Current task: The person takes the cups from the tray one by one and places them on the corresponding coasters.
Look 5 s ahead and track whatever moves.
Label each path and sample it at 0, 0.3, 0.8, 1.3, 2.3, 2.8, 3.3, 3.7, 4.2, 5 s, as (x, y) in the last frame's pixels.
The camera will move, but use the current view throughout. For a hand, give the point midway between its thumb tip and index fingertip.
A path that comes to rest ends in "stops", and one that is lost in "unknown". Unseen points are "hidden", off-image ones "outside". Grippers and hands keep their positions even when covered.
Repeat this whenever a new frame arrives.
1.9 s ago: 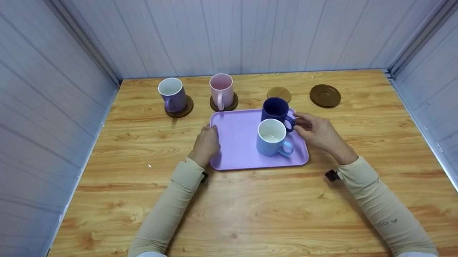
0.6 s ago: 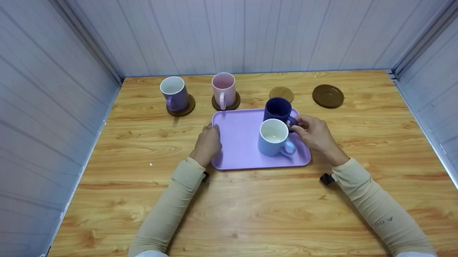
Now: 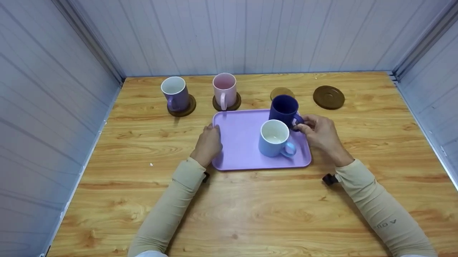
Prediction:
dark blue mug: (283, 111) (291, 107) (302, 88) (301, 78) (291, 80) (288, 84) stops
right hand: (296, 123) (302, 118) (311, 103) (306, 91) (292, 90) (287, 94) (285, 94) stops

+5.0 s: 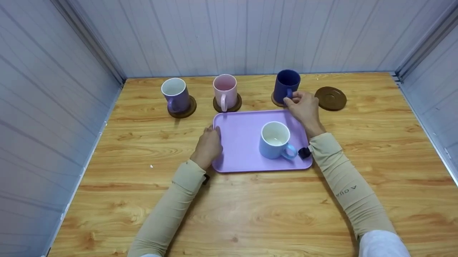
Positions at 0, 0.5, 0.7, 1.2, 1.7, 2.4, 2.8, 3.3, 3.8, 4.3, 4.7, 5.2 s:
right hand: (284, 97) (285, 96) (291, 92) (306, 78) (300, 100) (288, 139) (285, 147) (285, 150) (285, 152) stops

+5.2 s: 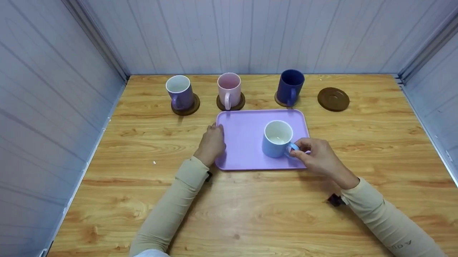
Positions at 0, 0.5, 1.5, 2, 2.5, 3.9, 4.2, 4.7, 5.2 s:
light blue mug: (277, 139) (279, 138) (319, 82) (331, 72) (344, 72) (341, 87) stops
right hand: (289, 153) (292, 148) (327, 99) (336, 87) (347, 84) (343, 95) stops

